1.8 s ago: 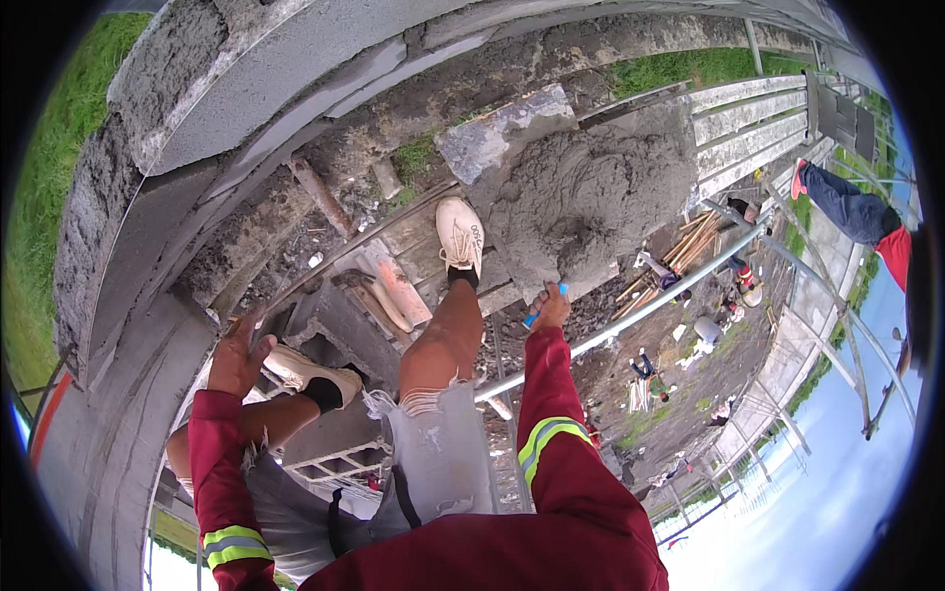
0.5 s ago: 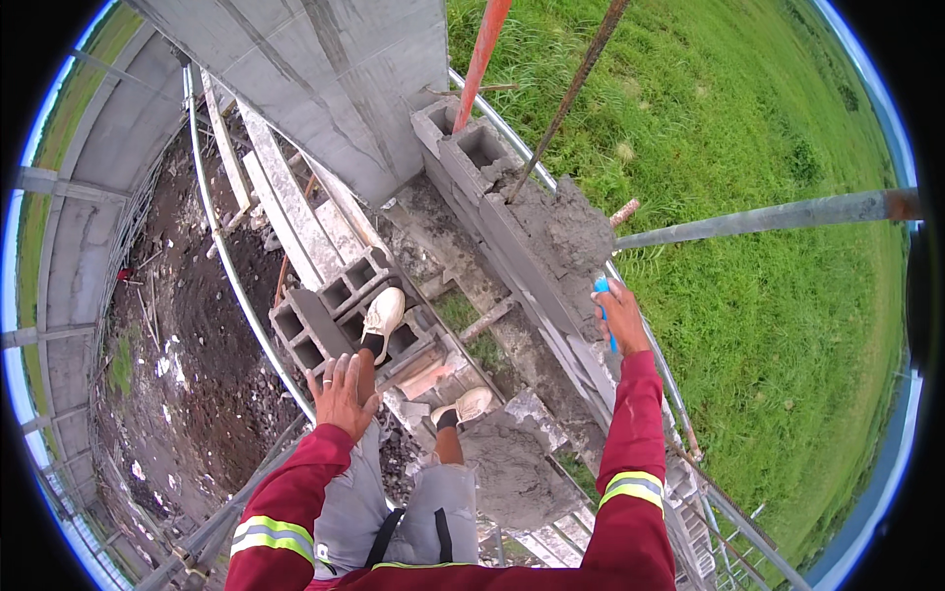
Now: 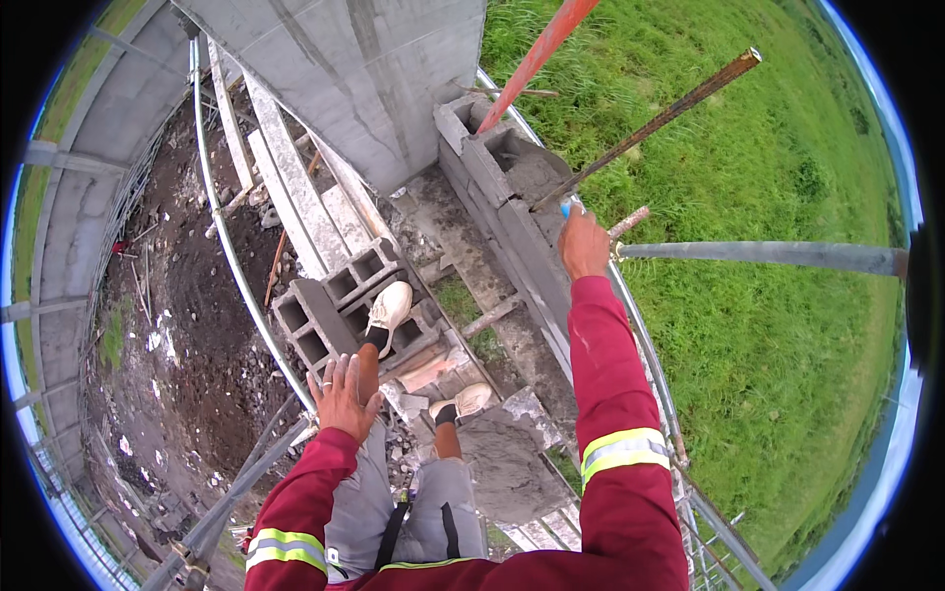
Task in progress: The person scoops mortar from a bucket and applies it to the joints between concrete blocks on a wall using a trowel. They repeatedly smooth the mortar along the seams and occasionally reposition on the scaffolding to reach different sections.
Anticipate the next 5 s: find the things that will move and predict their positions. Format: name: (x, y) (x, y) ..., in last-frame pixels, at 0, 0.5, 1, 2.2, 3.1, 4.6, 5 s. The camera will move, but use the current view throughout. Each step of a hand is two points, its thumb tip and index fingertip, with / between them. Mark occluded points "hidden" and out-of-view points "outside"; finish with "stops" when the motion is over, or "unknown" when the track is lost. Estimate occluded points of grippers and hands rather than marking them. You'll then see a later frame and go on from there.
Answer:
trowel with blue handle: (558, 195) (593, 249) (574, 212) (583, 215) (580, 277) (463, 450) (458, 500)
left hand: (380, 397)/(352, 358) (373, 390)/(348, 348) (373, 394)/(349, 352) (380, 398)/(351, 358) (383, 382)/(363, 338) (469, 330)/(488, 287) (447, 322)/(472, 280)
right hand: (575, 221)/(577, 215) (583, 271)/(584, 274) (563, 234)/(568, 238) (611, 245)/(606, 222) (577, 303)/(589, 286) (465, 443)/(464, 442) (452, 491)/(449, 496)

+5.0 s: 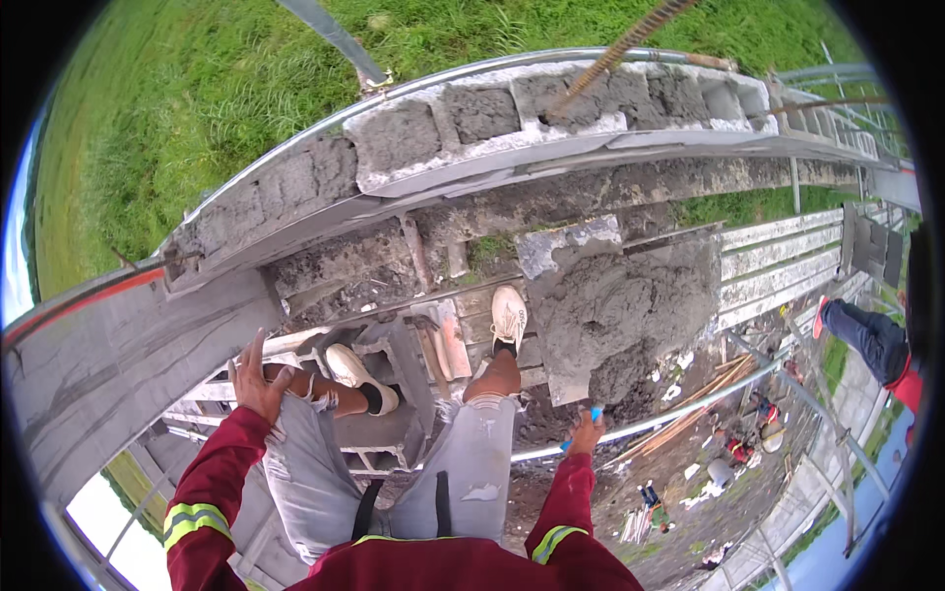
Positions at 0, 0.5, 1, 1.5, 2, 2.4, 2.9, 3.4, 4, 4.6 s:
trowel with blue handle: (600, 406) (614, 383) (227, 175) (168, 232) (179, 221) (198, 213) (150, 239) (140, 258) (176, 221) (146, 248)
left hand: (291, 372)/(260, 330) (291, 421)/(258, 400) (329, 470)/(299, 458) (334, 469)/(304, 459) (323, 467)/(294, 456) stops
right hand: (582, 407)/(586, 415) (609, 402)/(618, 406) (232, 175)/(252, 177) (173, 230)/(177, 211) (190, 220)/(197, 201) (201, 212)/(215, 205) (152, 239)/(158, 233) (151, 258)/(157, 251) (176, 219)/(187, 211) (149, 245)/(158, 236)

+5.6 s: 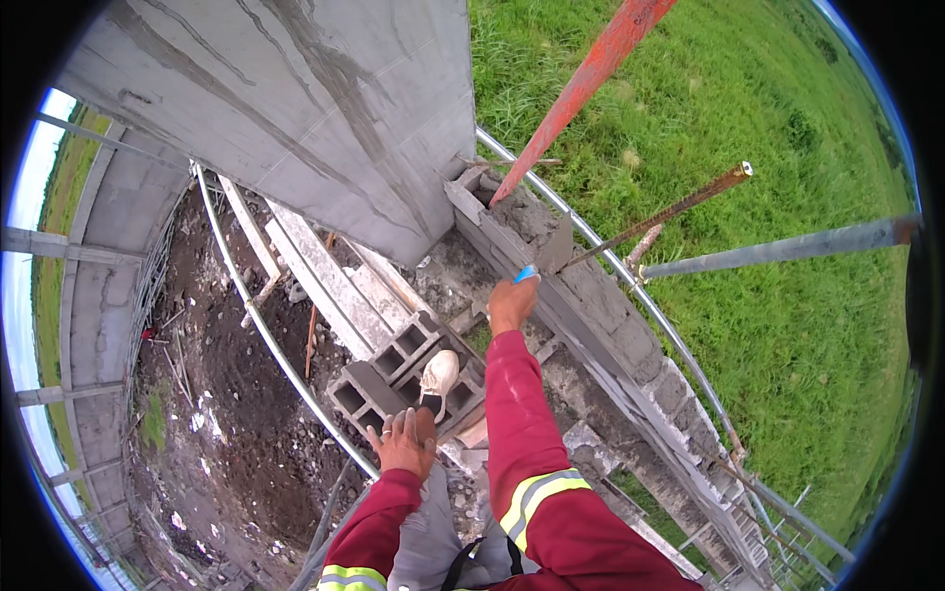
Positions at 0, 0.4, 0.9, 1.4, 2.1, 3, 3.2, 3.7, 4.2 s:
trowel with blue handle: (543, 259) (510, 239) (528, 220) (526, 214) (532, 222) (525, 216) (527, 232) (526, 255) (522, 293)
right hand: (509, 284)/(525, 280) (484, 255)/(492, 255) (516, 239)/(521, 233) (529, 234)/(533, 224) (532, 252)/(536, 246) (519, 242)/(529, 233) (514, 263)/(525, 255) (497, 275)/(506, 274) (499, 335)/(511, 324)

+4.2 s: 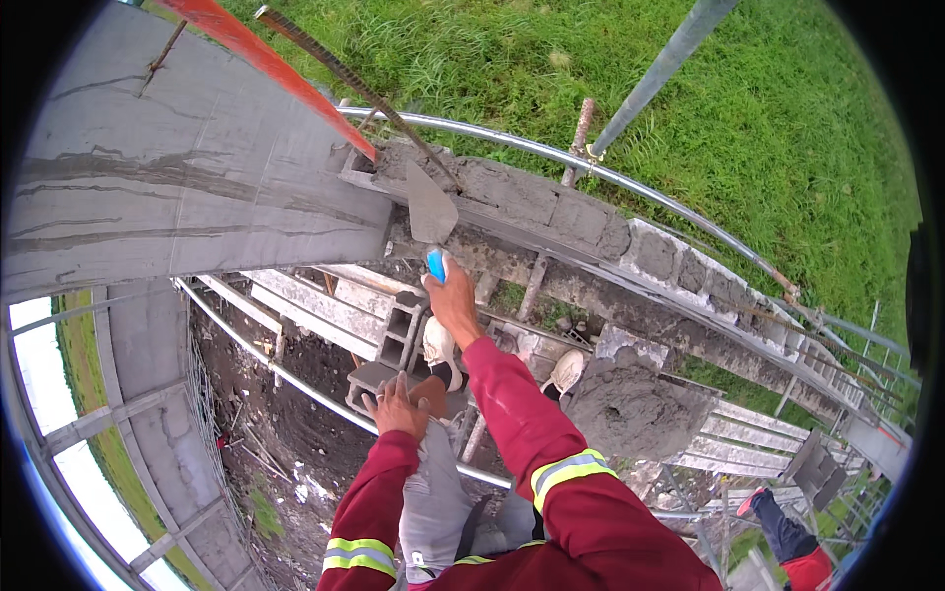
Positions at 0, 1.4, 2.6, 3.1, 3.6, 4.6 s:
trowel with blue handle: (434, 230) (591, 411) (431, 241) (345, 173) (342, 181) (346, 166)
left hand: (423, 402)/(398, 373) (489, 322)/(483, 289) (436, 392)/(412, 368) (423, 388)/(398, 366) (423, 388)/(399, 362) (409, 383)/(388, 358)
right hand: (430, 280)/(443, 264) (584, 405)/(583, 409) (437, 254)/(448, 258) (347, 161)/(353, 183) (354, 175)/(344, 195) (348, 155)/(350, 176)

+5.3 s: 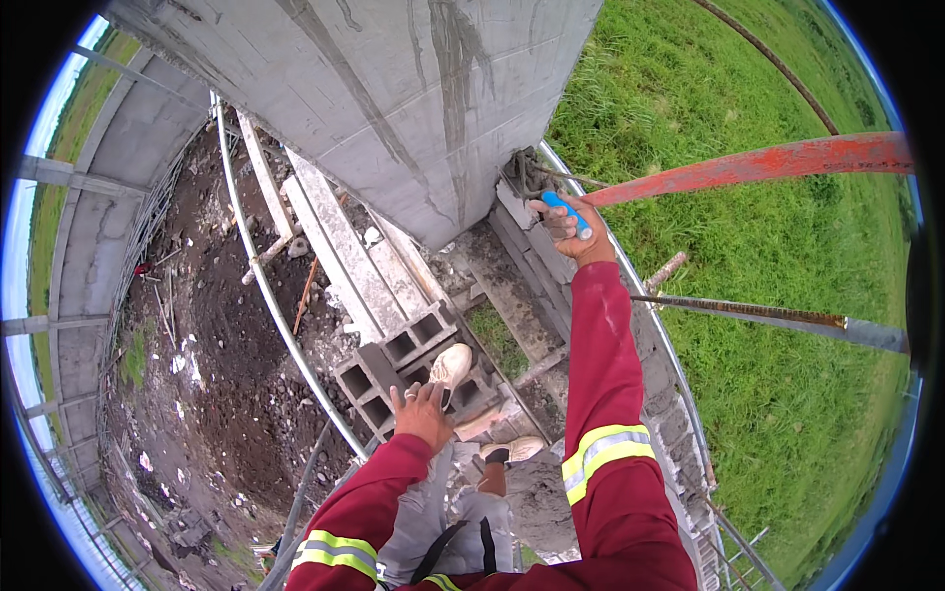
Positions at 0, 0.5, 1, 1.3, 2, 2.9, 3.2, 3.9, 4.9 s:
trowel with blue handle: (540, 194) (567, 366) (526, 522) (475, 514) (510, 501) (595, 495) (575, 310) (564, 314) (614, 473)
left hand: (445, 416)/(438, 384) (454, 406)/(447, 372) (485, 365)/(494, 337) (519, 346)/(518, 323) (529, 365)/(532, 337) (482, 421)/(479, 390) (459, 444)/(451, 411) (438, 432)/(429, 399) (455, 409)/(460, 381)
right hand: (560, 197)/(531, 207) (590, 387)/(560, 376) (515, 523)/(511, 526) (469, 506)/(459, 509) (510, 495)/(507, 496) (587, 524)/(590, 523) (579, 333)/(579, 341) (573, 335)/(567, 341) (595, 499)/(598, 493)

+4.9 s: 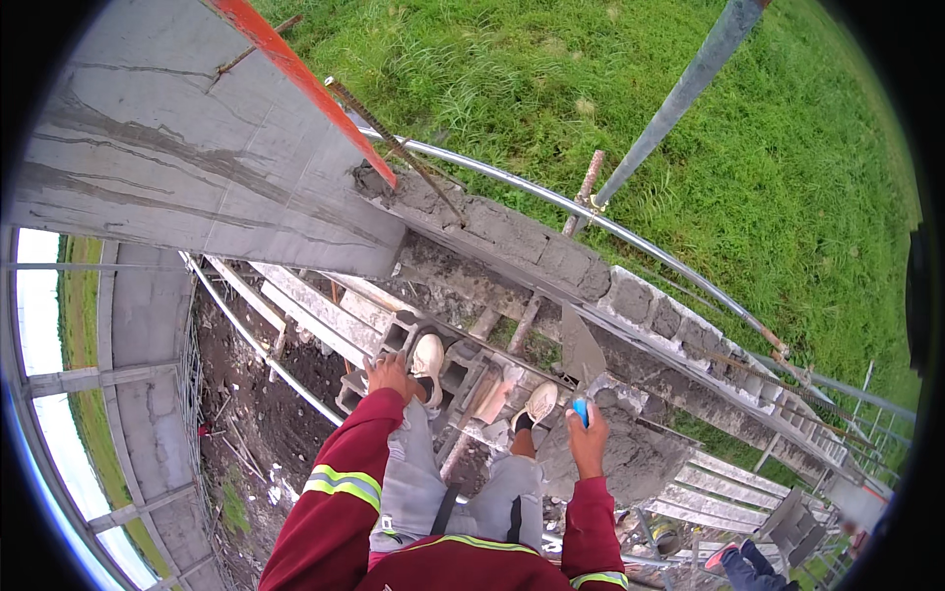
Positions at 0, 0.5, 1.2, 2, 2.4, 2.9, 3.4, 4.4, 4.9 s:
trowel with blue handle: (580, 375) (540, 264) (544, 490) (576, 476) (604, 493) (544, 355) (378, 236) (440, 279) (542, 416)
left hand: (406, 379)/(402, 355) (412, 390)/(403, 363) (423, 331)/(416, 305) (431, 320)/(428, 295) (435, 319)/(433, 288) (421, 378)/(407, 351) (411, 400)/(393, 375) (385, 390)/(372, 370) (403, 359)/(390, 330)
right hand: (570, 411)/(577, 405) (536, 309)/(543, 311) (533, 482)/(529, 487) (569, 474)/(566, 474) (591, 499)/(590, 502) (548, 384)/(541, 379) (383, 250)/(385, 252) (432, 321)/(446, 309) (541, 449)/(550, 439)

